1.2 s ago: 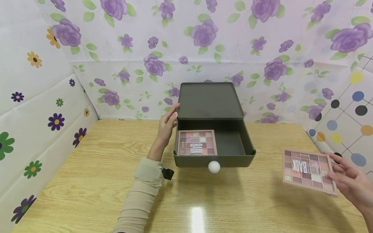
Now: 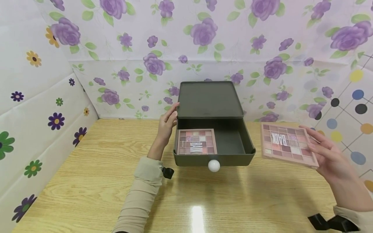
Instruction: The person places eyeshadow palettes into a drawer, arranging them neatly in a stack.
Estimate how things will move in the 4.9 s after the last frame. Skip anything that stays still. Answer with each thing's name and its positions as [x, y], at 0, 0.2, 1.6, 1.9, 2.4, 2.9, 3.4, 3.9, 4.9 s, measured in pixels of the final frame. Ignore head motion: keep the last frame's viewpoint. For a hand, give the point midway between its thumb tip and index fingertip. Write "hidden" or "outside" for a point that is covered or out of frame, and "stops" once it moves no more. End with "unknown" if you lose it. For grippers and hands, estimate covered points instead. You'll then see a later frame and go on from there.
pink eyeshadow palette: [288, 145] [283, 141] [231, 127] [222, 126] [207, 130] [200, 135] [196, 137] [196, 137] [195, 140]
right hand: [299, 135] [294, 132] [243, 115] [234, 115] [219, 118] [211, 123] [206, 125] [207, 126] [212, 136]

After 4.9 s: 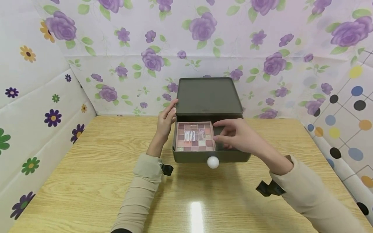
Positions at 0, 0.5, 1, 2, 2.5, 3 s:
pink eyeshadow palette: [195, 137] [195, 137] [195, 137] [194, 133] [194, 129] [194, 124]
dark green drawer with white knob: [215, 149] [215, 149] [216, 143] [216, 139] [215, 135] [212, 131]
right hand: [211, 133] [216, 147] [209, 164] [207, 157] [205, 152] [203, 145]

